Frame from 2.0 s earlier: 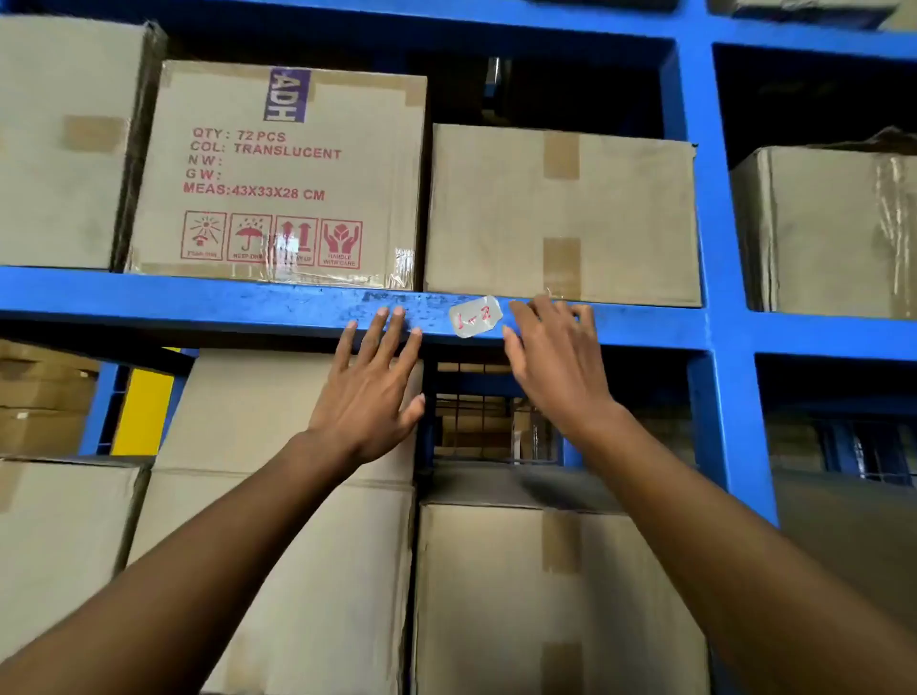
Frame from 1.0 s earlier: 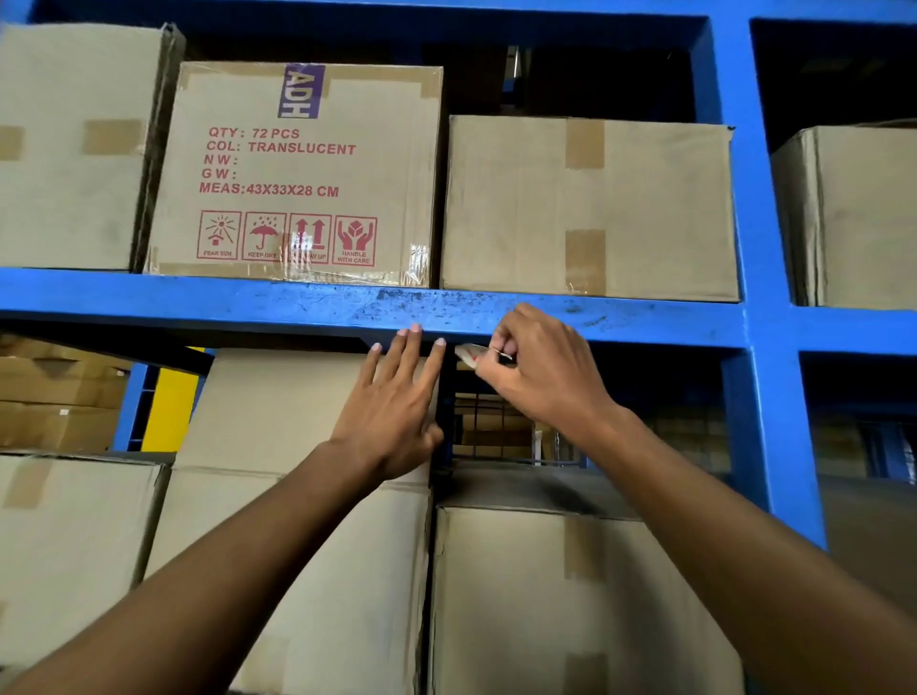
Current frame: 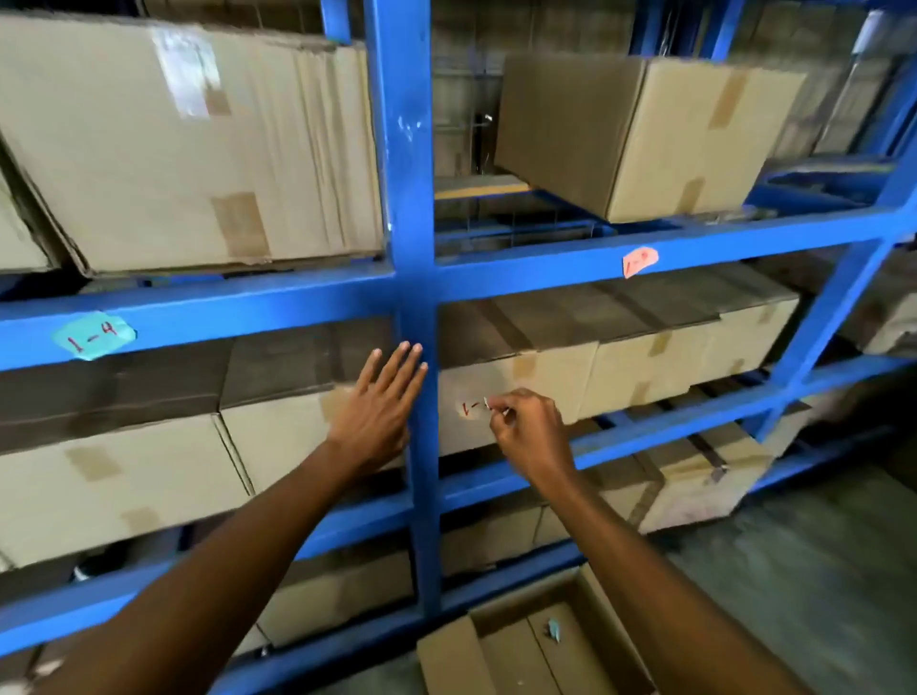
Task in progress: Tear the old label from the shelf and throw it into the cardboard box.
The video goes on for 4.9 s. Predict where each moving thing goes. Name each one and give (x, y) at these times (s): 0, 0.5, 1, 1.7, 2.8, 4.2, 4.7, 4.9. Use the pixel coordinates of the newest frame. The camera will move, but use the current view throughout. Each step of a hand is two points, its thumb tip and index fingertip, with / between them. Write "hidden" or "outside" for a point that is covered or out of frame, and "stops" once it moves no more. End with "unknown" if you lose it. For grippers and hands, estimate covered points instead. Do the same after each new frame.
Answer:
worn white 1-2 label: (471, 407) (560, 523) (565, 509) stops
worn turquoise 1-4 label: (95, 335) (95, 335) (95, 335) (95, 335) (132, 334) (489, 477) (556, 570) (574, 570)
left hand: (388, 438)/(408, 369) (409, 479)/(431, 421) (404, 473)/(436, 421) (216, 451)/(217, 375) (12, 435)/outside (427, 475)/(433, 405) (437, 504)/(443, 444) (432, 504)/(442, 442)
right hand: (498, 415)/(487, 413) (546, 562)/(551, 580) (571, 570)/(567, 579) (321, 432)/(323, 428) (122, 329)/(135, 339) (509, 486)/(507, 485) (569, 565)/(570, 566) (576, 558)/(579, 562)

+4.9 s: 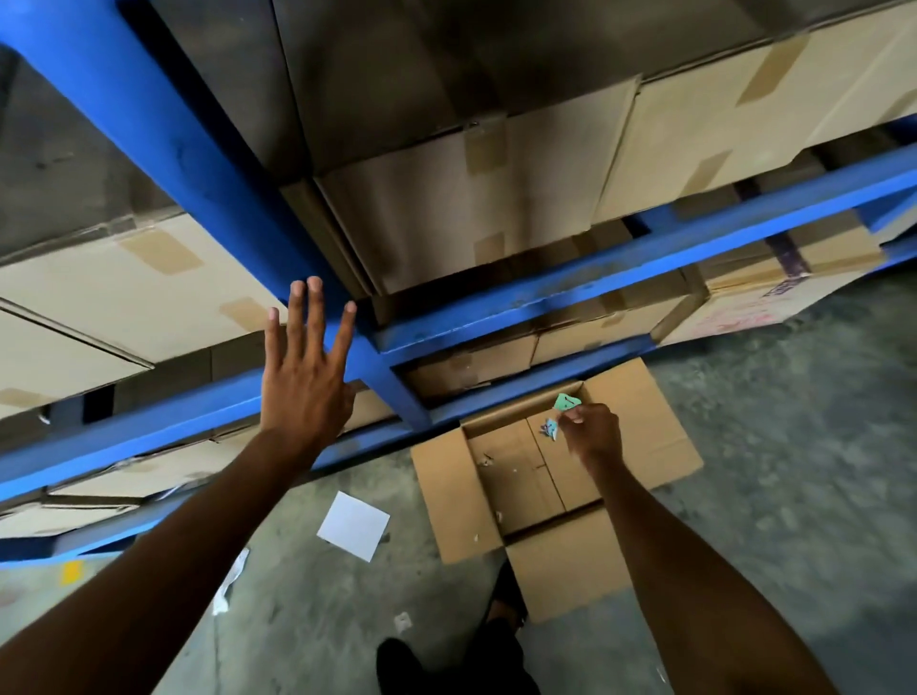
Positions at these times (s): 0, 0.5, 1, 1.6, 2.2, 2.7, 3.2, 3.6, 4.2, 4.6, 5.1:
worn turquoise 1-4 label: (566, 404) (553, 431) stops
worn pale yellow 1-3 label: hidden hidden hidden hidden hidden hidden outside (466, 280) (547, 388) (530, 414) (511, 442)
left hand: (345, 382)/(345, 299) (344, 385)/(338, 299) (353, 112)/outside unknown
right hand: (555, 420)/(560, 421) (567, 414)/(567, 411) outside unknown

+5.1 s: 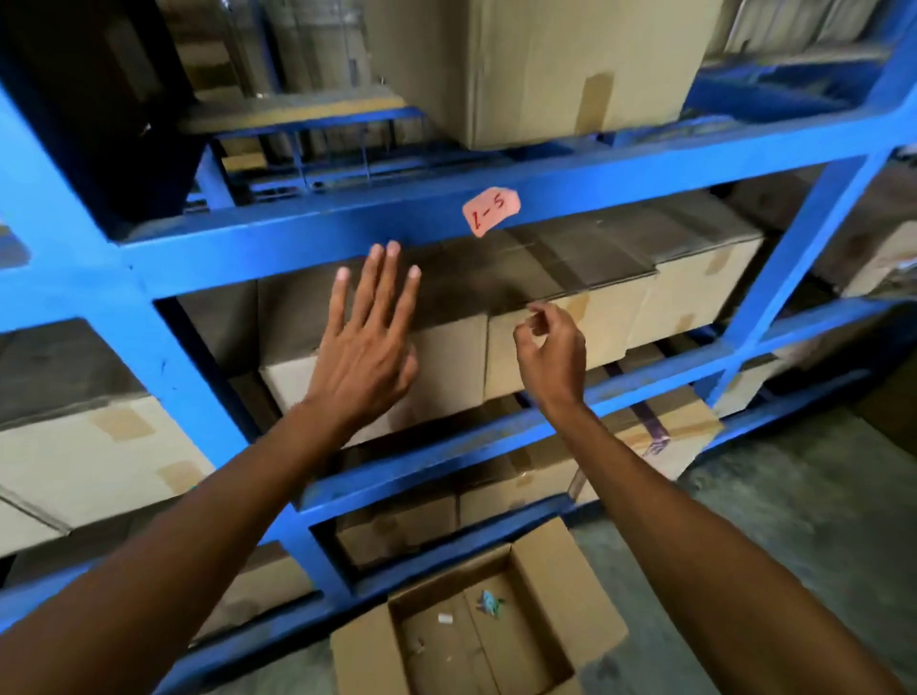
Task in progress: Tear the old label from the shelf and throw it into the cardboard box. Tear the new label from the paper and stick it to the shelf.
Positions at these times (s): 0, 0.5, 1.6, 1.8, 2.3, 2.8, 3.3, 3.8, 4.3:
worn pink 1-5 label: (490, 209) (489, 213) (421, 547) (425, 562) (460, 596) (492, 628) stops
left hand: (405, 352)/(408, 266) (390, 318)/(394, 221) (242, 504)/(227, 430) (243, 503)/(229, 430) (259, 506)/(243, 432) (383, 547)/(386, 478) outside unknown
right hand: (521, 325)/(524, 310) (505, 202)/(515, 211) (414, 551)/(411, 561) (412, 556)/(415, 564) (454, 550)/(460, 549) (502, 576)/(514, 563) outside unknown

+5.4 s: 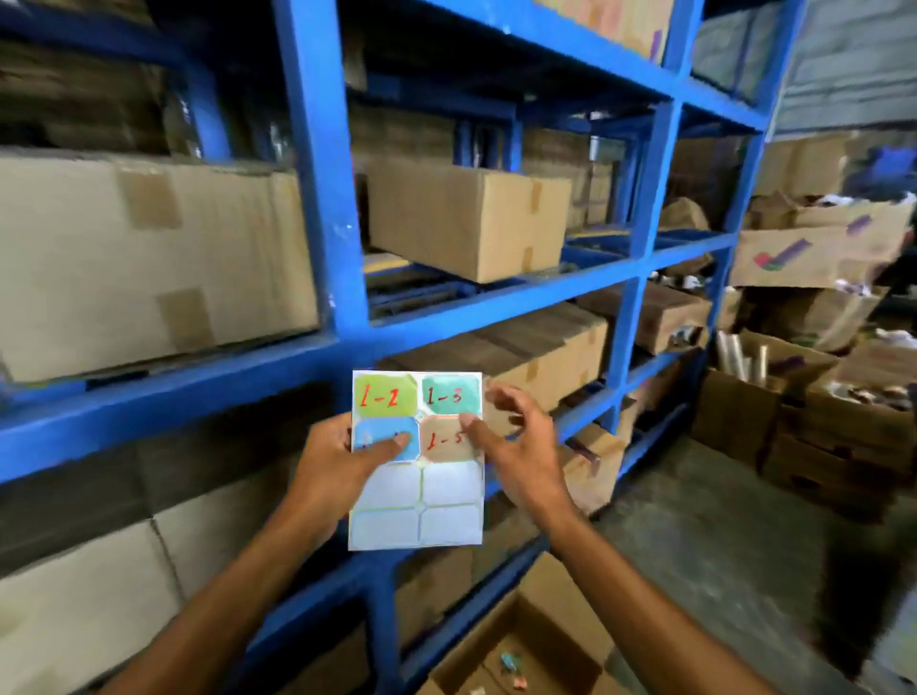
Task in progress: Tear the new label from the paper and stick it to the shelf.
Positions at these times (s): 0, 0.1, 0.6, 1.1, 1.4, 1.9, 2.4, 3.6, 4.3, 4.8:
white sticker backing sheet: (418, 463) (337, 442) outside outside outside outside outside outside outside outside
lime green 1-2 label: (385, 396) (301, 371) outside outside outside outside outside outside outside outside
light blue 1-4 label: (385, 437) (302, 414) outside outside outside outside outside hidden hidden hidden
teal green 1-3 label: (451, 394) (370, 366) outside outside outside outside outside outside outside outside
left hand: (408, 441)/(407, 424) (335, 412)/(333, 395) outside outside outside outside outside outside outside outside
right hand: (468, 421)/(480, 397) (403, 379)/(413, 350) outside outside outside outside outside outside outside outside

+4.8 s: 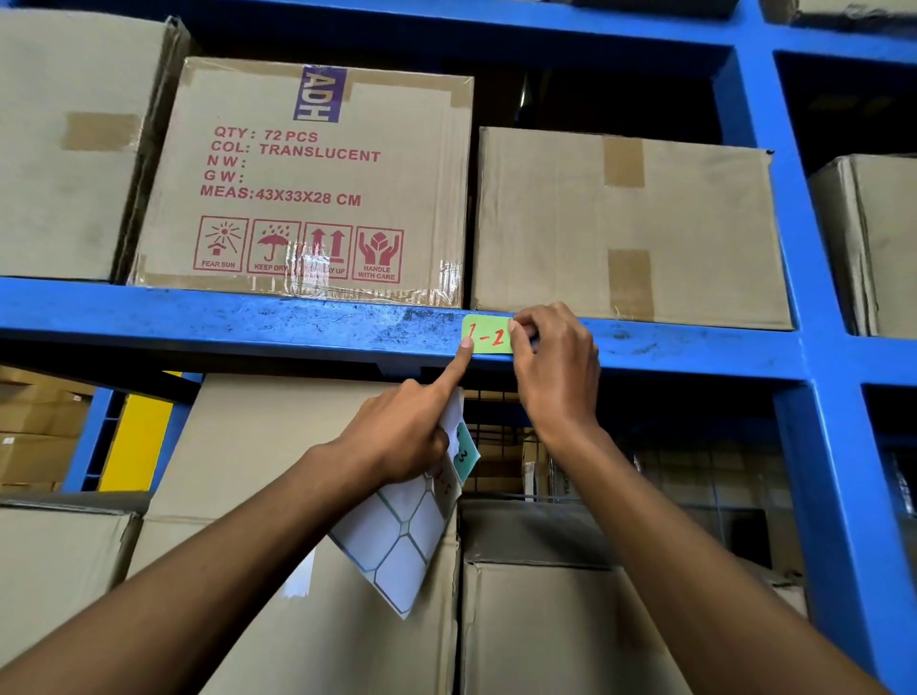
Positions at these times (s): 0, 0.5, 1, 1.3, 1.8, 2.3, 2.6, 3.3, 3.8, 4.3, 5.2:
white sticker backing sheet: (408, 502) (404, 505) (401, 509) (403, 477) (386, 510) (432, 569) (432, 603) outside outside outside outside
light blue 1-4 label: hidden hidden hidden (436, 432) (427, 468) (417, 510) (426, 536) outside outside outside outside
teal green 1-3 label: (464, 451) (460, 462) (463, 466) (471, 451) (448, 474) (477, 477) (470, 476) (467, 681) outside outside outside
left hand: (438, 422)/(467, 322) (436, 429)/(469, 325) (442, 429)/(471, 328) (449, 404)/(474, 300) (432, 433)/(467, 328) (423, 482)/(413, 391) (403, 509)/(431, 457) (386, 672)/(430, 692) outside outside outside
right hand: (517, 319)/(519, 320) (505, 385)/(490, 325) (527, 392)/(530, 329) (508, 378)/(495, 293) (526, 405)/(532, 317) (495, 484)/(483, 472) (446, 540)/(457, 516) outside outside outside outside

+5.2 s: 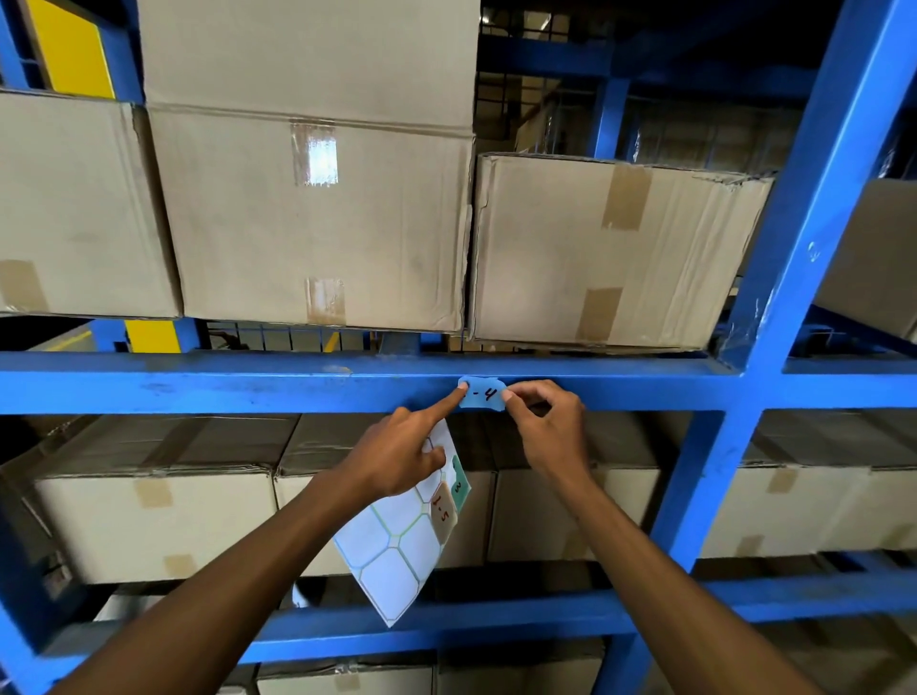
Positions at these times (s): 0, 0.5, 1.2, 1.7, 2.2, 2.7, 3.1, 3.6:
white sticker backing sheet: (404, 520) (404, 525) (401, 524) (398, 527) (380, 541) (332, 579) (366, 551) (345, 580)
left hand: (447, 438)/(462, 368) (447, 443)/(465, 375) (447, 444)/(462, 374) (444, 445)/(461, 375) (432, 444)/(460, 377) (405, 454)/(457, 389) (421, 438)/(454, 368) (411, 451)/(463, 387)
right hand: (505, 391)/(505, 386) (506, 395)/(505, 393) (506, 391)/(505, 386) (506, 386)/(507, 386) (527, 387)/(540, 399) (490, 403)/(504, 356) (483, 393)/(506, 362) (482, 405)/(507, 360)

